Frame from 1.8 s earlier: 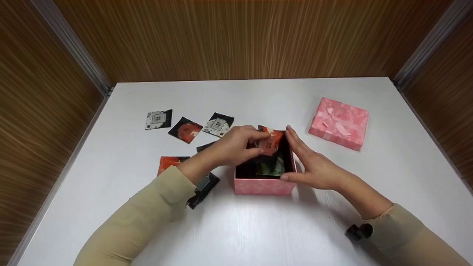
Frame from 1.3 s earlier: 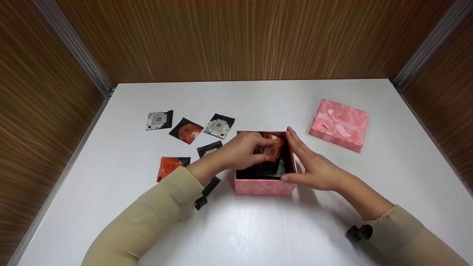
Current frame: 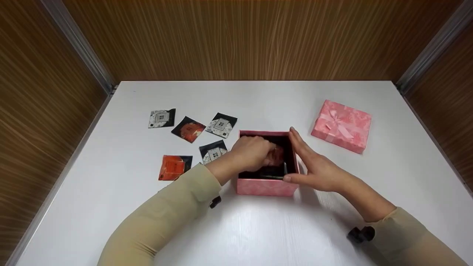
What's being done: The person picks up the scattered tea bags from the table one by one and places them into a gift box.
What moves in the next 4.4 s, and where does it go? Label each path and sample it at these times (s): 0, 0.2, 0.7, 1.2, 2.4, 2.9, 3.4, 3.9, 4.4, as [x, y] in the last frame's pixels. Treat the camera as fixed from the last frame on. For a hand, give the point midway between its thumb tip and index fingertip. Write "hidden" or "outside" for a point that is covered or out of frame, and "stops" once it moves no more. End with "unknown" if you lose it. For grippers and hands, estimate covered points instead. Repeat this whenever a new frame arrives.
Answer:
left hand: [275, 157] [276, 157] [276, 160] [276, 143] [186, 148] [186, 160] [186, 161] [185, 157] [182, 154]

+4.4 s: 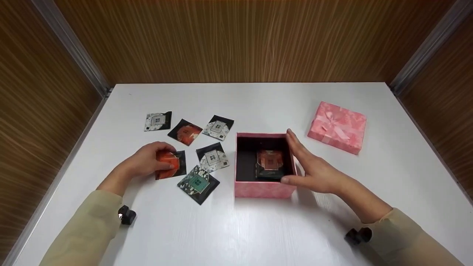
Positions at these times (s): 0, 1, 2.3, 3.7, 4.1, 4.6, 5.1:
orange tea bag: [170, 165] [166, 155] [209, 131] [257, 144] [265, 151] [269, 156] [271, 157]
left hand: [179, 157] [171, 141] [207, 125] [256, 141] [264, 147] [270, 151] [271, 153]

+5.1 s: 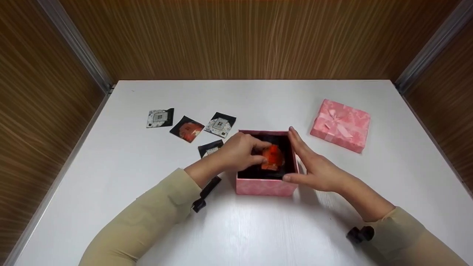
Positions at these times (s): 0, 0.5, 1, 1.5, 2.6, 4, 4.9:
left hand: [274, 151] [275, 155] [270, 160] [273, 160] [199, 88] [167, 117] [163, 118]

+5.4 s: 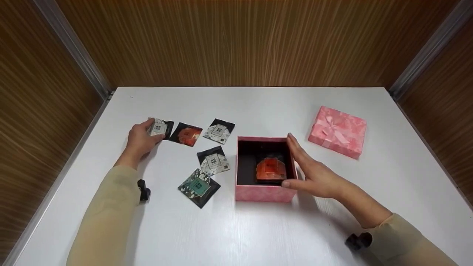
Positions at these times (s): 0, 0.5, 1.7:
white and black tea bag: [160, 129] [151, 126] [211, 108]
left hand: [162, 125] [156, 121] [211, 107]

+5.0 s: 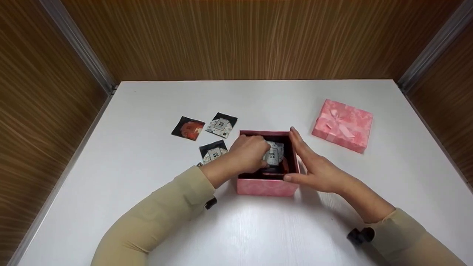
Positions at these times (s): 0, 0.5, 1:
left hand: [268, 160] [274, 163] [276, 150]

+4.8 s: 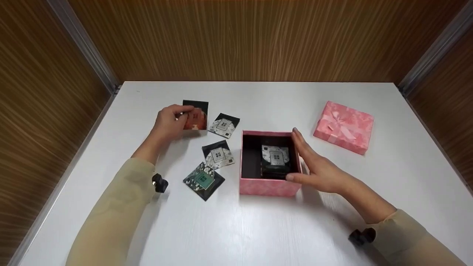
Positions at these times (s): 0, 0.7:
red and black tea bag: [194, 115] [213, 98]
left hand: [195, 110] [215, 99]

